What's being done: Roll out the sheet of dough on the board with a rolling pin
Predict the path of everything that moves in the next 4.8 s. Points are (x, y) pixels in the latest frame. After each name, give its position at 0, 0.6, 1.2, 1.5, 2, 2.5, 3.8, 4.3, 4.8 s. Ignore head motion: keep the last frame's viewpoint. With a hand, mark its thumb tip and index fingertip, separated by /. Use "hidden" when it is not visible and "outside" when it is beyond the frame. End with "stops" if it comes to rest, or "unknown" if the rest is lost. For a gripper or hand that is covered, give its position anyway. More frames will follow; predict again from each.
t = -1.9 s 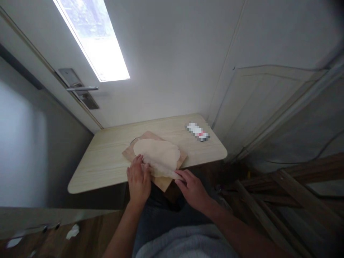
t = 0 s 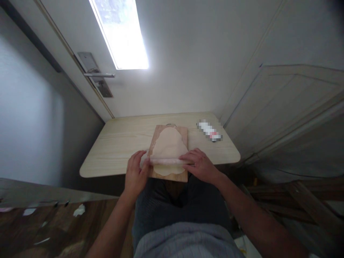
wooden rolling pin: (168, 161) (169, 157) (168, 153) (169, 151) (169, 148) (169, 146) (170, 149) (172, 154) (172, 153)
left hand: (148, 160)/(147, 153) (156, 153)/(154, 144) (156, 144)/(155, 138) (156, 142)/(155, 136) (157, 136)/(155, 132) (156, 132)/(156, 129) (156, 138)/(155, 134) (160, 158)/(157, 147) (161, 162)/(161, 151)
right hand: (184, 165)/(180, 160) (180, 150)/(182, 144) (180, 142)/(181, 136) (179, 140)/(181, 134) (179, 134)/(181, 130) (179, 131)/(182, 128) (181, 139)/(183, 134) (181, 148)/(184, 142) (178, 163)/(178, 152)

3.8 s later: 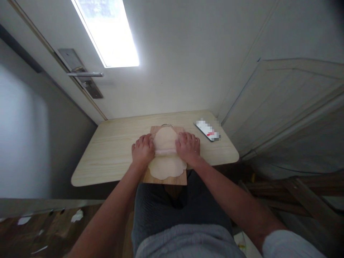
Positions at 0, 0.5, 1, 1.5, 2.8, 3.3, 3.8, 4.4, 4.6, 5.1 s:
wooden rolling pin: (167, 152) (169, 157) (169, 156) (173, 152) (170, 146) (169, 143) (170, 145) (175, 156) (175, 153) (172, 146)
left hand: (151, 141)/(151, 136) (157, 162)/(153, 151) (158, 166)/(157, 154) (161, 158)/(161, 152) (164, 147)/(158, 138) (164, 142)/(159, 134) (164, 145)/(158, 136) (163, 169)/(159, 154) (163, 164)/(159, 150) (164, 148)/(158, 138)
right hand: (178, 140)/(180, 135) (179, 151)/(181, 144) (176, 167)/(176, 155) (184, 154)/(184, 149) (174, 146)/(177, 135) (173, 140)/(176, 132) (174, 144)/(177, 134) (178, 172)/(181, 155) (177, 167)/(181, 152) (175, 150)/(179, 138)

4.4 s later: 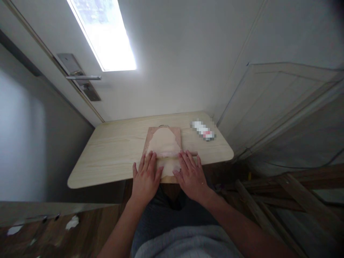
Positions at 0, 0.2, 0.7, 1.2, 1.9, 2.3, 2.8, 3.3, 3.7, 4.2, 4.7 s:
wooden rolling pin: (172, 155) (172, 153) (169, 146) (166, 141) (168, 146) (170, 155) (168, 155) (171, 151) (172, 151) (168, 147) (171, 146)
left hand: (160, 168)/(156, 153) (161, 163)/(156, 150) (162, 148)/(156, 139) (161, 138)/(157, 132) (162, 149)/(158, 140) (160, 163)/(157, 151) (149, 172)/(147, 164) (163, 180)/(157, 168) (172, 186)/(166, 170) (155, 144)/(152, 137) (162, 127)/(160, 124)
right hand: (175, 170)/(178, 154) (174, 166)/(178, 151) (172, 149)/(176, 138) (170, 138)/(172, 130) (171, 151)/(175, 139) (173, 170)/(176, 155) (174, 157)/(175, 154) (177, 156)/(177, 152) (177, 155)/(178, 152) (175, 149)/(177, 145) (177, 139)/(179, 131)

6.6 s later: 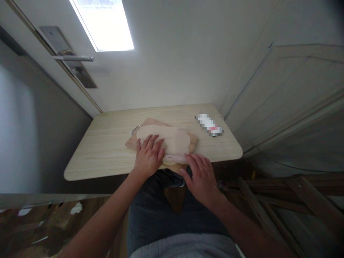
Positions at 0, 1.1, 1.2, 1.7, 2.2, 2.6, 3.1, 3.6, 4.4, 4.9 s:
wooden rolling pin: (176, 159) (190, 150) (191, 149) (193, 145) (190, 151) (188, 161) (194, 157) (196, 157) (200, 147) (184, 157)
left hand: (164, 149)/(165, 141) (188, 132)/(189, 126) (189, 131)/(190, 125) (194, 122)/(189, 124) (192, 131)/(188, 133) (194, 140)/(191, 141) (204, 133)/(195, 137) (205, 133)/(198, 134) (176, 174)/(178, 157) (161, 176)/(166, 162)
right hand: (183, 168)/(184, 156) (197, 158)/(200, 153) (197, 157)/(200, 152) (201, 151)/(204, 149) (196, 159)/(197, 154) (192, 169)/(194, 165) (198, 165)/(200, 162) (201, 163)/(201, 162) (207, 159)/(206, 154) (194, 166)/(192, 159)

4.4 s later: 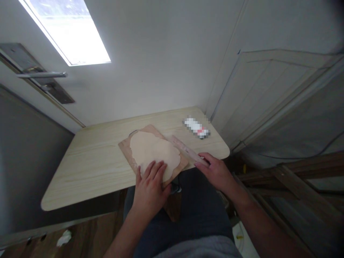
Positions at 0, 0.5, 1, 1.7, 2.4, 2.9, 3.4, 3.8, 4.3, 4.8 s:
wooden rolling pin: (189, 152) (174, 164) (168, 163) (164, 161) (163, 154) (162, 150) (161, 160) (158, 158) (157, 154) (157, 149)
left hand: (168, 184)/(169, 166) (153, 189)/(157, 173) (147, 164)/(148, 156) (153, 151)/(154, 142) (152, 141)/(151, 135) (151, 133)/(150, 130) (149, 149)/(150, 143) (145, 156)/(144, 150) (144, 151)/(143, 140) (146, 141)/(146, 133)
right hand: (197, 163)/(196, 158) (185, 173)/(183, 165) (180, 169)/(178, 160) (172, 164)/(178, 156) (169, 144)/(174, 138) (168, 137)/(172, 132) (169, 156)/(176, 155) (165, 153)/(174, 154) (164, 145)/(169, 137) (163, 136)/(167, 130)

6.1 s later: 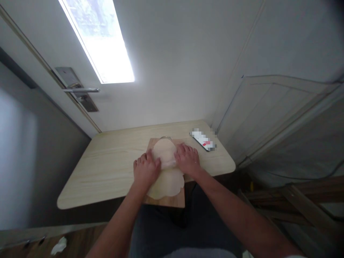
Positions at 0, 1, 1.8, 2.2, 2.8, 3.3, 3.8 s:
wooden rolling pin: (167, 164) (165, 161) (167, 170) (166, 165) (163, 157) (166, 164) (171, 180)
left hand: (158, 159)/(151, 151) (157, 149)/(154, 143) (160, 165)/(157, 156) (158, 154)/(155, 148) (155, 140)/(152, 137) (158, 152)/(156, 146) (162, 187)/(161, 173)
right hand: (176, 152)/(177, 146) (169, 145)/(174, 140) (175, 166)/(179, 155) (171, 155)/(175, 146) (166, 142)/(172, 136) (170, 155)/(174, 146) (179, 193)/(182, 175)

